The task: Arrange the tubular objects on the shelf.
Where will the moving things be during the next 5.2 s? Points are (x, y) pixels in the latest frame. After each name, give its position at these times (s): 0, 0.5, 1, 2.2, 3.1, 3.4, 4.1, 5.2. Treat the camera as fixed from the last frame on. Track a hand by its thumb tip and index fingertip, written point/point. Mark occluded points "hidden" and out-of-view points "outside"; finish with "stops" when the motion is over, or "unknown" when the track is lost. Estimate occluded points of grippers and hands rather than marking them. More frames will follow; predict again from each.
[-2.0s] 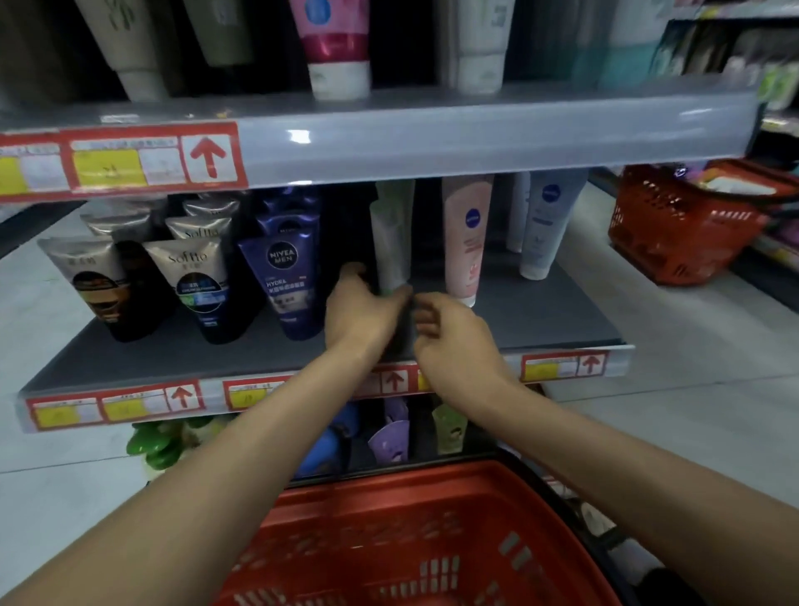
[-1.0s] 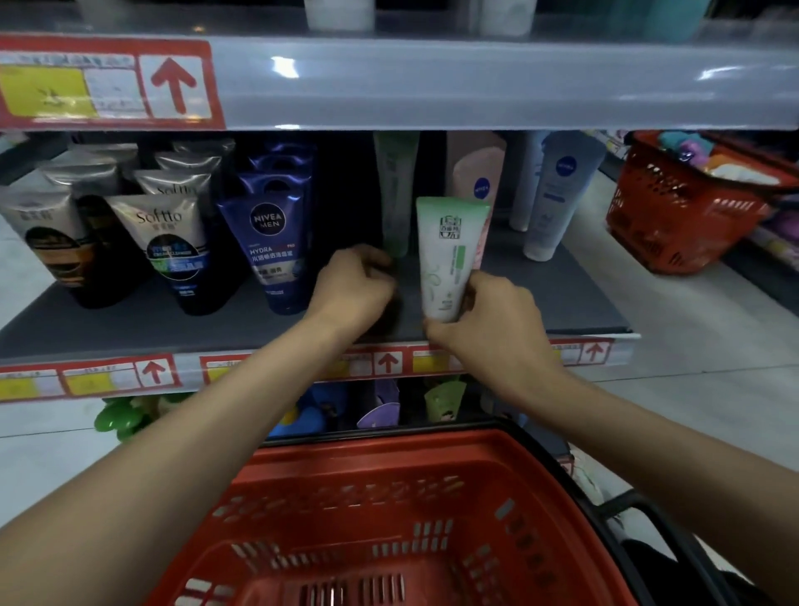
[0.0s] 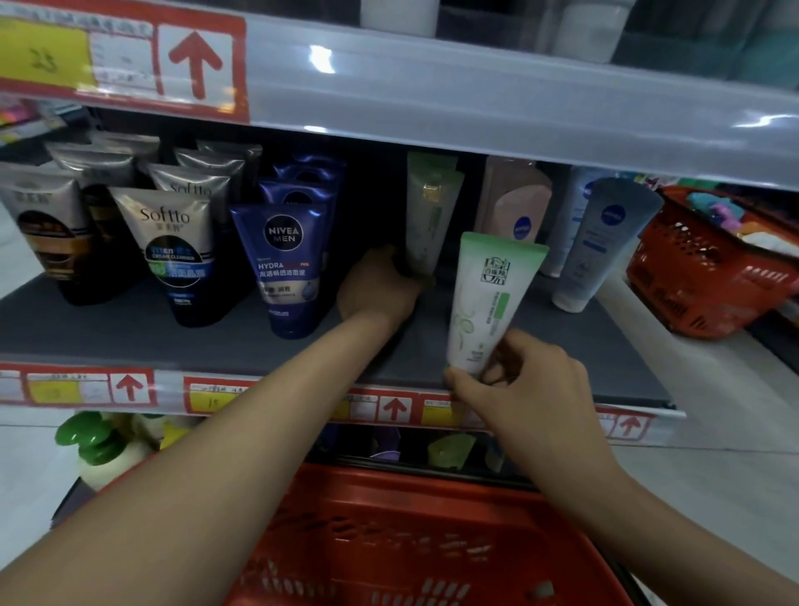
white and green tube: (489, 302) (480, 301) (433, 285) (423, 242) stops
white and green tube: (429, 221) (430, 221) (439, 178) stops
pink Nivea tube: (516, 217) (516, 217) (516, 217) (516, 217) (550, 247) (535, 251) (520, 276) (522, 282)
pink Nivea tube: (509, 176) (509, 176) (509, 176) (509, 176) (509, 176) (509, 176) (509, 176) (524, 196)
left hand: (432, 273)/(407, 259) (427, 271)/(406, 261) (395, 281)/(399, 280) (406, 291)/(399, 272) (488, 317)/(460, 286) (518, 320)/(485, 293) (502, 349)/(472, 318) (495, 364)/(476, 336)
right hand: (448, 367)/(476, 368) (438, 367)/(474, 367) (403, 347)/(434, 330) (417, 317)/(419, 295) (499, 314)/(502, 307) (518, 317)/(496, 301) (504, 299)/(510, 294) (502, 270)/(503, 283)

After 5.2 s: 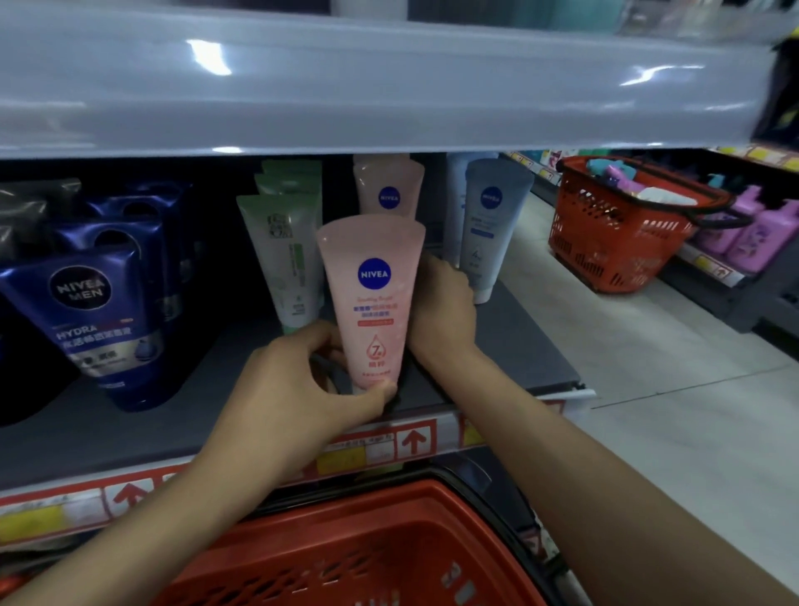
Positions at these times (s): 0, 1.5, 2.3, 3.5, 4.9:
pink Nivea tube: (372, 300) (370, 303) (398, 288) (390, 252) (394, 248)
pink Nivea tube: (388, 194) (390, 172) stops
left hand: (393, 386)/(370, 358) (374, 383)/(358, 349) (396, 359)/(371, 342) (366, 346)/(373, 301) (310, 337)/(310, 314)
right hand: (392, 276)/(401, 289) (414, 385)/(402, 340) (420, 367)/(416, 329) (410, 339)/(406, 300) (406, 339)/(384, 302)

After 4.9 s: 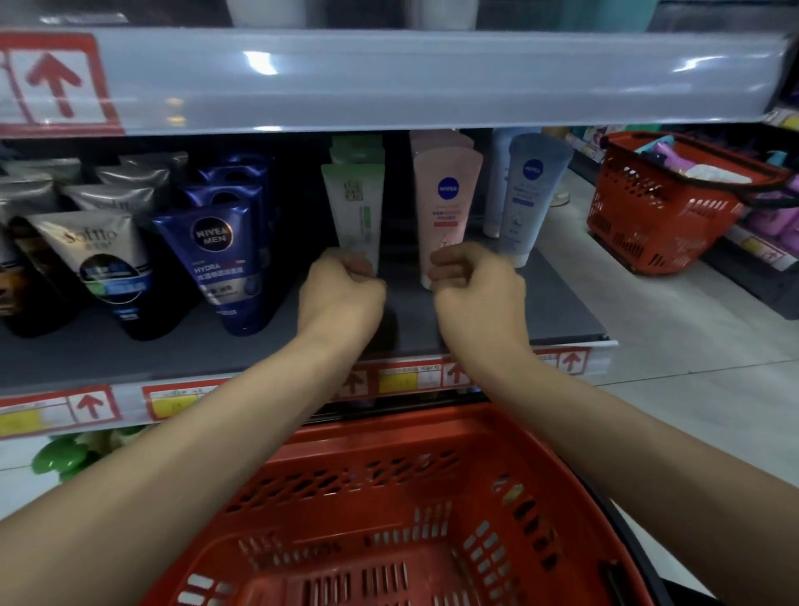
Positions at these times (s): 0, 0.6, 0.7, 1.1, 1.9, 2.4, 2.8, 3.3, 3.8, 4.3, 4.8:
left hand: (371, 286)/(371, 267) (351, 282)/(347, 262) (351, 278)/(347, 262) (336, 273)/(338, 259) (521, 293)/(541, 267) (509, 263)/(489, 229) (516, 258)/(504, 225) (511, 260)/(501, 229) stops
right hand: (452, 288)/(434, 257) (389, 314)/(377, 268) (386, 315)/(374, 268) (386, 310)/(377, 270) (569, 297)/(553, 265) (539, 251)/(552, 236) (522, 273)/(533, 237) (522, 275)/(533, 233) (522, 276)/(532, 235) (522, 276)/(528, 234) (522, 276)/(525, 232)

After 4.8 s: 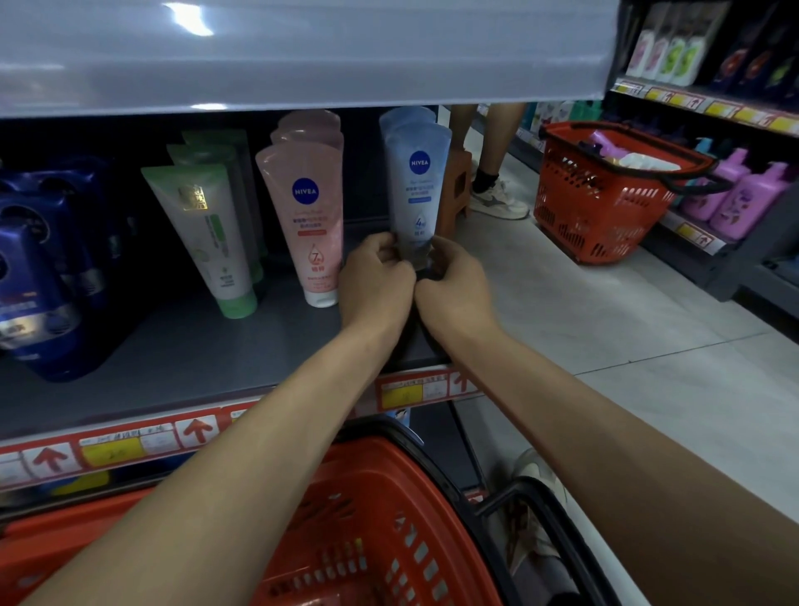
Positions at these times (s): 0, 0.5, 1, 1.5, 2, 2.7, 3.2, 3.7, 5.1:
light blue Nivea tube: (417, 192) (415, 190) (414, 192) (406, 222) stops
red shopping basket: (318, 544) (318, 544) (318, 544) (318, 544) (318, 544) (318, 544) (318, 544) outside outside
left hand: (404, 269)/(403, 235) (400, 270)/(406, 231) (398, 269)/(404, 242) (344, 243)/(366, 215) unknown
right hand: (414, 287)/(424, 235) (413, 285)/(419, 237) (422, 287)/(433, 245) (472, 301)/(501, 229) unknown

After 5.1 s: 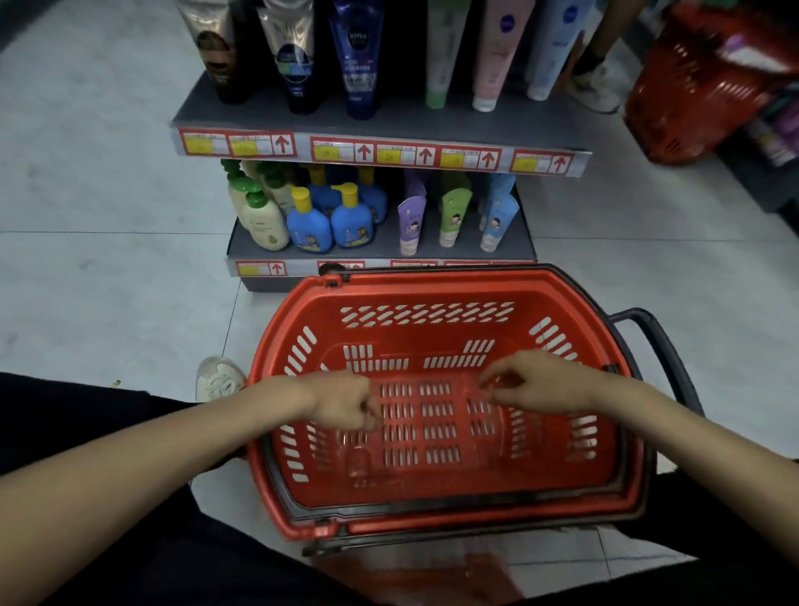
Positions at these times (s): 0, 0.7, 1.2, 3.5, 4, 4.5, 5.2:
purple cartoon tube: (409, 225) (409, 225) (409, 225) (356, 240) (360, 238) (362, 232) (413, 217)
left hand: (373, 422)/(378, 425) (370, 245)/(382, 236) (394, 238)/(383, 225) (367, 265)/(365, 267) (373, 265)/(372, 268) (370, 260)/(365, 261) (418, 240)/(408, 236)
right hand: (485, 394)/(477, 384) (444, 243)/(435, 235) (441, 236)/(433, 230) unknown

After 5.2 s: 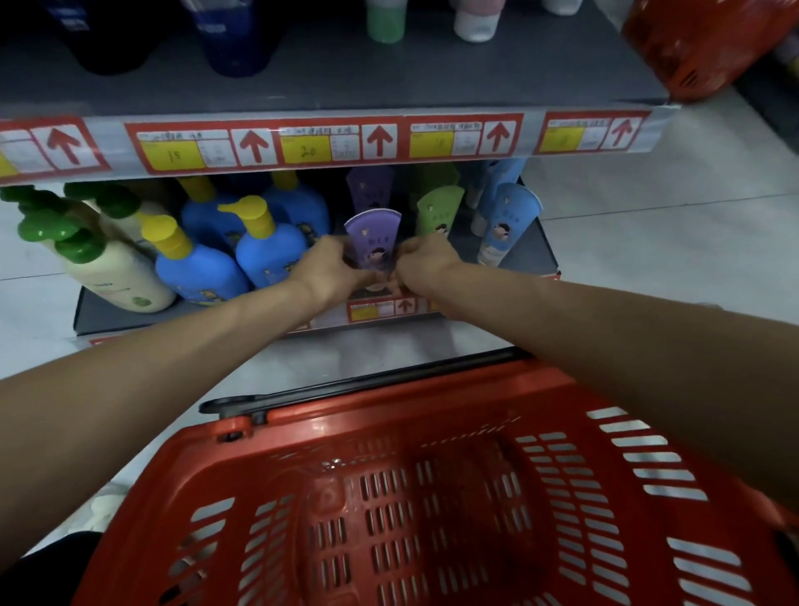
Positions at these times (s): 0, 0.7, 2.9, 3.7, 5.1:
purple cartoon tube: (373, 242) (375, 234) (383, 212) stops
green cartoon tube: (438, 212) (438, 212) (445, 223) (401, 271) (401, 256)
green cartoon tube: (436, 176) (436, 176) (436, 176) (436, 176) (427, 194)
left hand: (386, 273)/(370, 269) (381, 269)/(367, 251) (447, 230)/(427, 227) (406, 281)/(397, 288) (407, 268)/(398, 273)
right hand: (400, 270)/(390, 263) (383, 272)/(384, 273) (461, 267)/(466, 266) (417, 245)/(423, 244) (425, 221)/(430, 224)

